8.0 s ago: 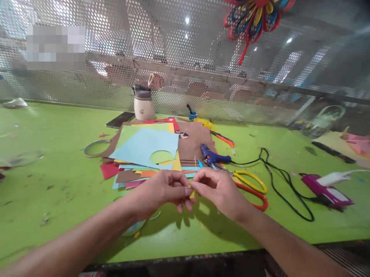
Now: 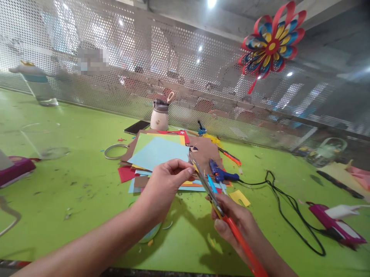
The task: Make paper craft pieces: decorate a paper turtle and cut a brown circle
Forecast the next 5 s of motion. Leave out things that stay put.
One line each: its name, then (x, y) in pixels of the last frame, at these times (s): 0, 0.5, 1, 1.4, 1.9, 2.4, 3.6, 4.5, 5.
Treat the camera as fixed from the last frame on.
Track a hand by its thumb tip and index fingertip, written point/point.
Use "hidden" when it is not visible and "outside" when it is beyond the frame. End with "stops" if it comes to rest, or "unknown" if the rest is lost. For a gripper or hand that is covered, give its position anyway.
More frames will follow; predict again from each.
scissors with red and yellow handles: (219, 208) (220, 209) (220, 209) (219, 210) (221, 210) (220, 211) (220, 212) (254, 238) (250, 224)
small yellow paper strip: (195, 167) (196, 169) (195, 169) (195, 171) (196, 170) (195, 171) (193, 173) (201, 180) (200, 182)
left hand: (199, 169)/(194, 174) (201, 171)/(196, 175) (201, 172)/(195, 175) (203, 172)/(195, 174) (205, 172)/(196, 175) (203, 173)/(193, 176) (203, 175)/(192, 178) (208, 179)/(198, 182) (205, 182)/(197, 185)
right hand: (211, 219)/(205, 201) (212, 219)/(205, 205) (212, 219)/(204, 206) (214, 219)/(204, 206) (216, 220)/(205, 205) (213, 221)/(204, 207) (211, 223)/(205, 210) (264, 252)/(248, 227) (256, 224)/(242, 207)

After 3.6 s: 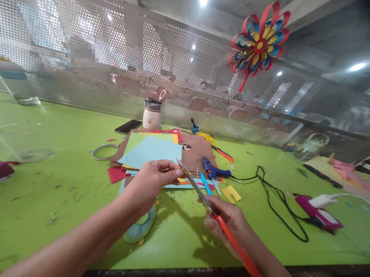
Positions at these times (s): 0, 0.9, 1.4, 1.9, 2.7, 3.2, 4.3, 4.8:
scissors with red and yellow handles: (209, 208) (244, 231) (240, 218) (250, 215) stops
small yellow paper strip: (183, 172) (191, 177) (190, 179) (196, 181) (198, 187) (199, 187) hidden hidden
left hand: (192, 173)/(182, 176) (198, 176)/(188, 180) (195, 180)/(188, 183) (198, 181)/(194, 185) (196, 185)/(197, 189) (197, 186)/(198, 189) (184, 173)/(175, 179) (184, 176)/(185, 168)
right hand: (200, 220)/(197, 207) (254, 244)/(239, 221) (246, 218)/(233, 203) (199, 182)/(195, 188) (201, 189)/(196, 196) (201, 191)/(197, 196) (198, 198)/(195, 200) (184, 222)/(186, 230)

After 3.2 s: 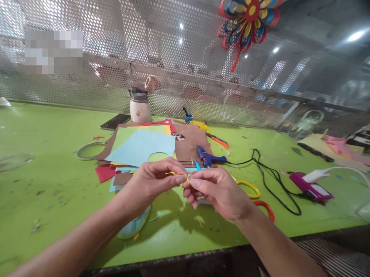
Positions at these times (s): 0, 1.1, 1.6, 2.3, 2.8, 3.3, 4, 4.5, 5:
small yellow paper strip: (187, 179) hidden hidden hidden hidden hidden (187, 182) (187, 183) (190, 188)
left hand: (186, 178)/(187, 181) (173, 166)/(164, 173) (174, 169)/(175, 160) (179, 171)/(179, 168) (177, 165)/(177, 164) (180, 168)/(180, 167) (190, 180)/(186, 192) (189, 182)/(185, 194) (190, 187)/(186, 197)
right hand: (189, 183)/(186, 189) (191, 188)/(187, 191) (179, 213)/(181, 220) (179, 197)/(179, 202) (181, 207)/(184, 208) (180, 207)/(182, 214) (191, 184)/(190, 191) (192, 184)/(189, 190) (192, 189)/(190, 194)

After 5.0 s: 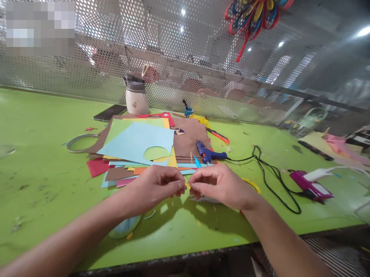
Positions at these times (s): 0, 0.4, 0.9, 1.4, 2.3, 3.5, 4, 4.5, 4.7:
small yellow paper strip: (188, 186) (185, 181) (185, 182) (186, 183) (183, 175) (182, 187) (174, 203) (175, 200) (175, 199)
left hand: (188, 185)/(183, 196) (188, 181)/(183, 192) (189, 181)/(182, 189) (188, 181)/(183, 189) (188, 171)/(182, 178) (179, 170)/(175, 175) (99, 216)/(107, 208) (105, 248)/(107, 259) (110, 247)/(105, 262)
right hand: (190, 188)/(188, 193) (186, 184)/(188, 190) (187, 186)/(189, 189) (185, 187)/(188, 191) (183, 179)/(183, 184) (186, 190)/(184, 196) (181, 207)/(180, 215) (182, 202)/(181, 210) (182, 203)/(181, 211)

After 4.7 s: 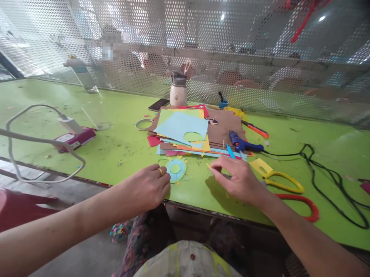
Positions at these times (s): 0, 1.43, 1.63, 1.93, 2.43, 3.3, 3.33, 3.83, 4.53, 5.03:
red and blue paper turtle: (176, 169) (202, 163) (210, 170) (215, 169) (230, 162) (201, 187) (201, 187) (203, 187) (204, 183) (205, 182)
small yellow paper strip: (208, 165) (216, 160) (220, 157) (224, 156) (242, 149) (212, 161) (214, 162) (215, 178) (222, 178) (213, 188)
left hand: (164, 185)/(160, 193) (191, 172)/(186, 178) (199, 179)/(194, 184) (204, 188)/(204, 193) (176, 170)/(179, 161) (190, 187)/(191, 188) (190, 189)/(191, 190) (199, 195)/(202, 190) (203, 197)/(196, 196) (201, 188)/(211, 181)
right hand: (214, 170)/(212, 175) (217, 165)/(219, 168) (219, 162)/(222, 165) (225, 160)/(227, 161) (243, 156)/(245, 157) (213, 166)/(217, 169) (215, 167)/(219, 171) (217, 181)/(220, 186) (224, 181)/(225, 187) (213, 191)/(215, 196)

